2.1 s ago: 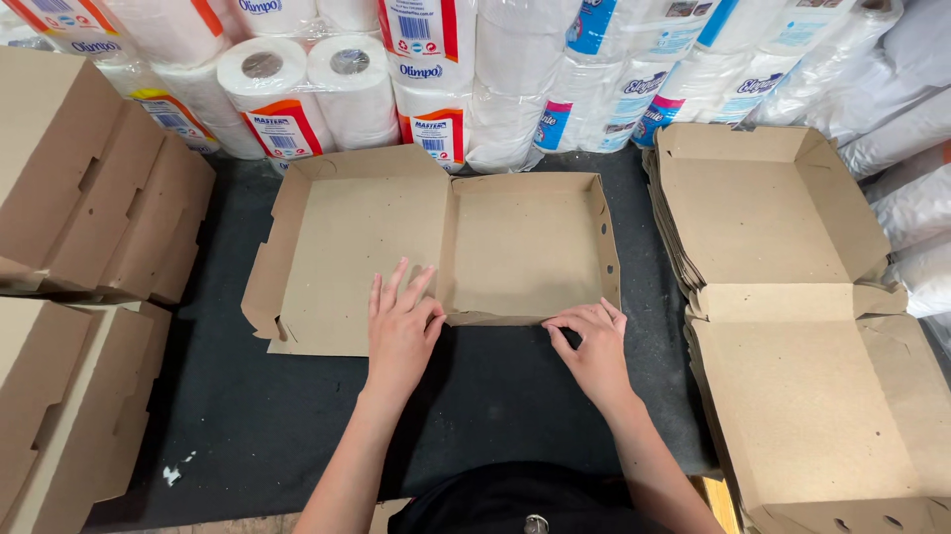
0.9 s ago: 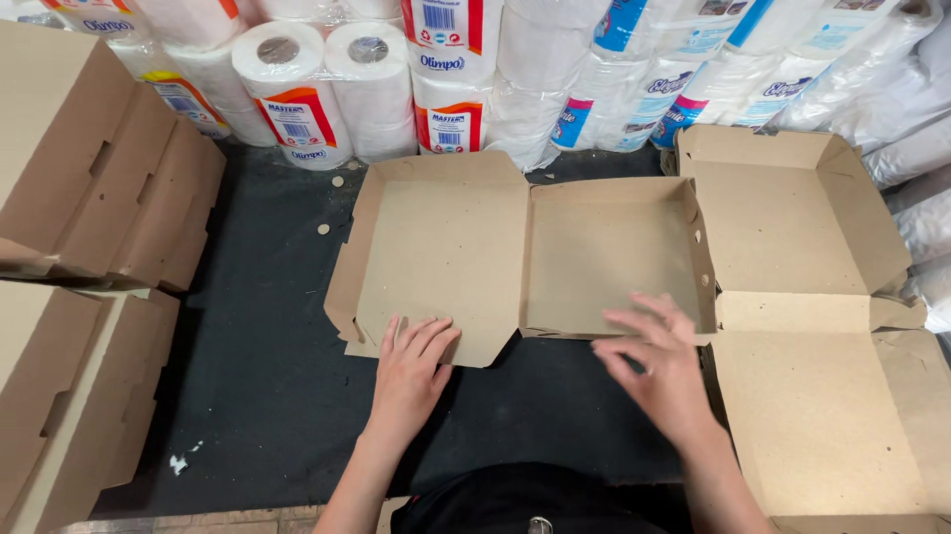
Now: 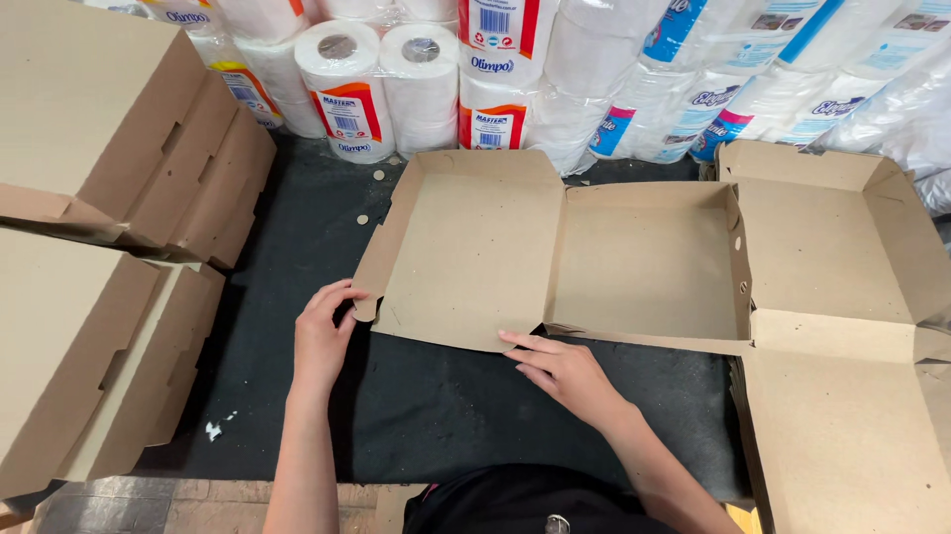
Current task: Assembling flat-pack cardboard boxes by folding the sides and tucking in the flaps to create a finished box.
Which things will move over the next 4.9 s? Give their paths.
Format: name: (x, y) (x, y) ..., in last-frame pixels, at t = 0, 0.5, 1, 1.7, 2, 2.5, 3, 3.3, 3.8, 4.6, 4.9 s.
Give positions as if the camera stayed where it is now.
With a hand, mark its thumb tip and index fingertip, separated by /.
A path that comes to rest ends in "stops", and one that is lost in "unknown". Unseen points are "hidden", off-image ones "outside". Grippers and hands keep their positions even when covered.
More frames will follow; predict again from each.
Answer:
brown cardboard box, partly folded at first: (553, 255) (561, 249) (564, 248) (562, 260) (528, 258) (597, 235) (578, 282) (567, 281) (556, 283) (431, 298) (212, 350)
left hand: (354, 311)/(365, 297) (354, 312)/(357, 307) (387, 299)/(378, 305) (380, 294)/(368, 288) (349, 241)/(314, 230) (516, 194)/(503, 101) (478, 313)/(503, 246) (481, 351)/(477, 289) (475, 348)/(475, 314) (345, 408)/(334, 374) outside/(198, 498)
right hand: (521, 365)/(503, 355) (531, 327)/(527, 303) (531, 328)/(525, 306) (534, 352)/(524, 332) (635, 358)/(625, 337) (676, 329)/(710, 302) (662, 357)/(643, 338) (689, 357)/(654, 326) (632, 366)/(633, 336) (558, 343)/(551, 322) (418, 320)/(407, 296)

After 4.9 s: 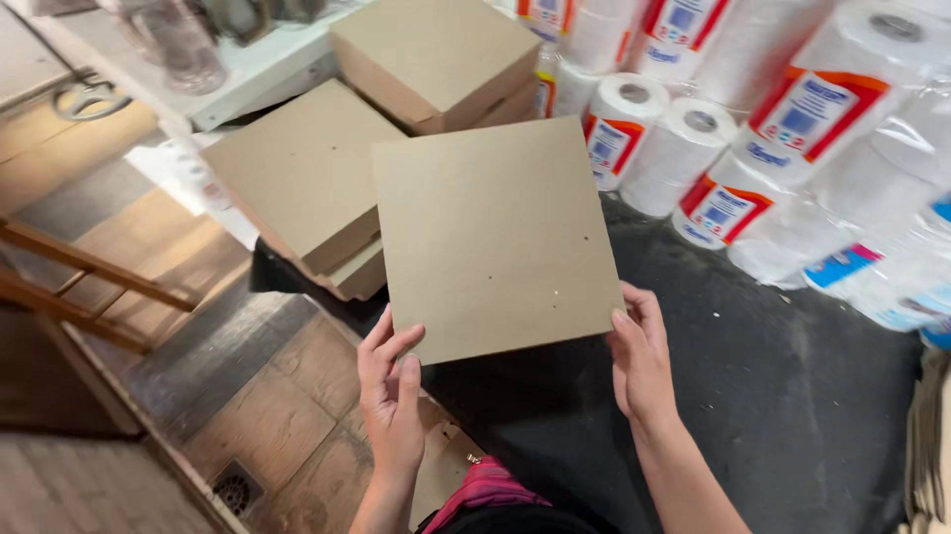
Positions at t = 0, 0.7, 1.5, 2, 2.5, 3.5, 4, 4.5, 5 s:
brown cardboard box, partly folded at first: (498, 237) (301, 157) (491, 205) stops
brown cardboard box, flat-pack blank at first: outside outside outside outside outside outside outside (809, 373) (719, 305)
left hand: (407, 353)/(419, 330) (324, 263)/(287, 228) (501, 373)/(503, 349) outside outside outside outside/(936, 445) (839, 284)/(839, 243) (727, 189)/(745, 175)
right hand: (614, 308)/(608, 288) (415, 166)/(434, 141) (661, 425)/(651, 394) outside outside outside outside outside (768, 527)/(749, 507)

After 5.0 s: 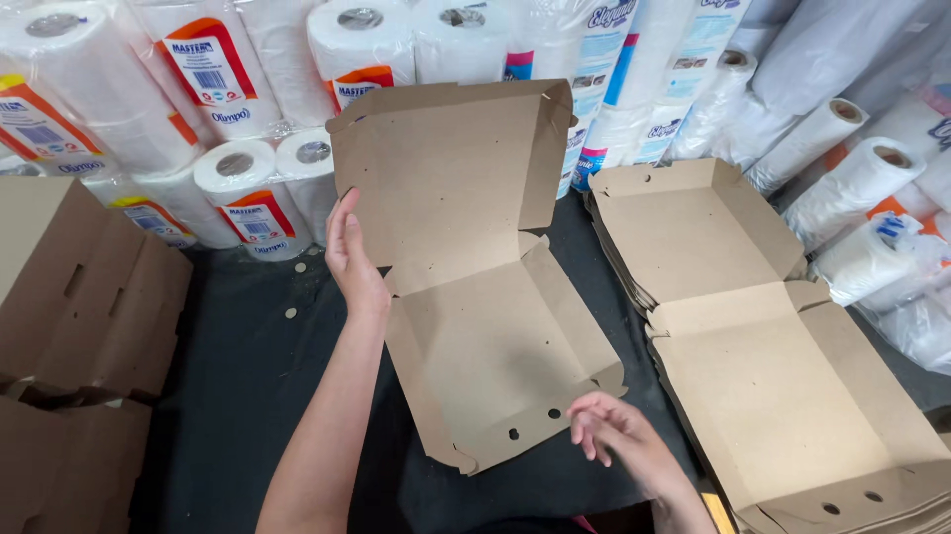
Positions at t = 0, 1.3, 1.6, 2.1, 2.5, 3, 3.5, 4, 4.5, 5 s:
left hand: (350, 217)/(356, 194) (457, 408)/(482, 397) (457, 401)/(479, 399) (466, 406)/(481, 404) (425, 428)/(416, 395) (380, 426)/(384, 423) (406, 404)/(407, 400) (421, 397)/(427, 395) (447, 409)/(450, 397) (362, 401)/(358, 388)
right hand: (578, 422)/(561, 419) (592, 396)/(583, 370) (571, 384)/(570, 381) (549, 387)/(550, 384) (492, 410)/(486, 395) (453, 399)/(448, 401) (450, 396)/(448, 397) (451, 399)/(449, 400) (467, 367)/(460, 358) (534, 277)/(558, 249)

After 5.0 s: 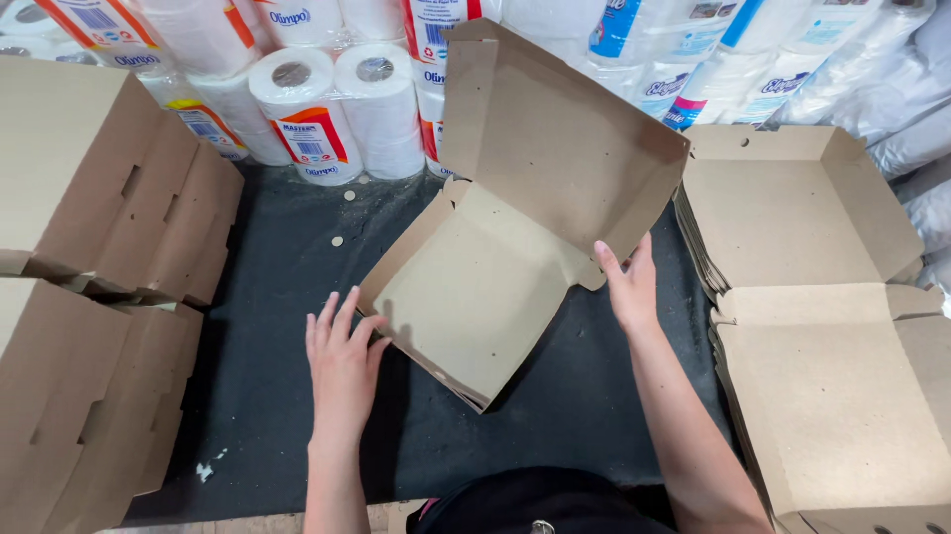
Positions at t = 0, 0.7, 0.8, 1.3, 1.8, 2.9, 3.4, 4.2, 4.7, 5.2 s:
brown cardboard box, flat-pack blank at first: (523, 230) (587, 262) (577, 262) (578, 268) (561, 266) (450, 281) stops
left hand: (404, 345)/(401, 333) (480, 343)/(490, 307) (471, 334)/(481, 304) (488, 332)/(481, 300) (486, 334)/(482, 301) (417, 375)/(392, 338) (514, 370)/(521, 356) (496, 344)/(502, 344) (493, 350)/(499, 347) (492, 292)/(494, 270)
right hand: (601, 242)/(631, 213) (690, 324)/(681, 312) (669, 339)/(668, 323) (578, 331)/(569, 342) (535, 317)/(541, 347) (599, 365)/(614, 327) (667, 350)/(665, 338) (640, 346)/(640, 339) (617, 346)/(620, 334) (625, 330)/(635, 291)

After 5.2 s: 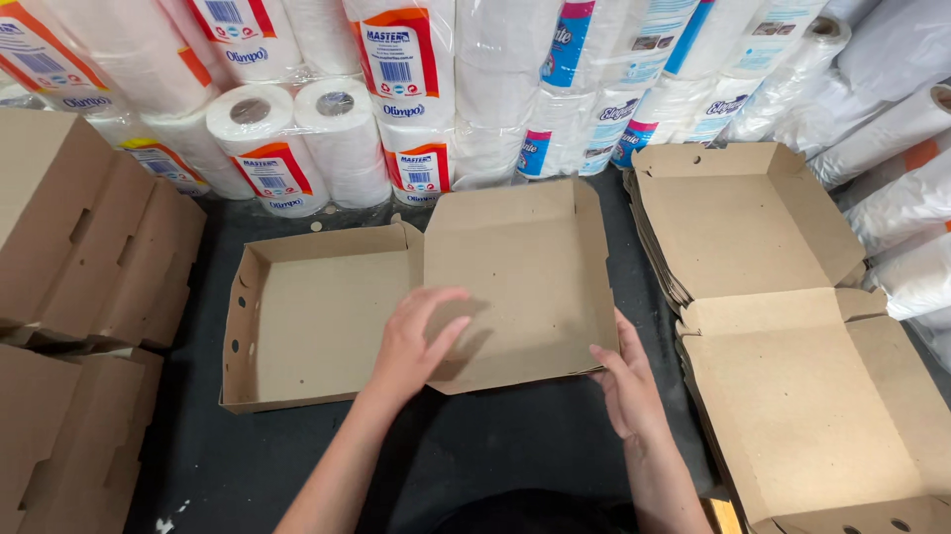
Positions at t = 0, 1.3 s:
brown cardboard box, flat-pack blank at first: (423, 301) (435, 218)
left hand: (462, 316)/(463, 294) (221, 131)/(217, 121)
right hand: (595, 346)/(603, 306) (647, 376)/(634, 369)

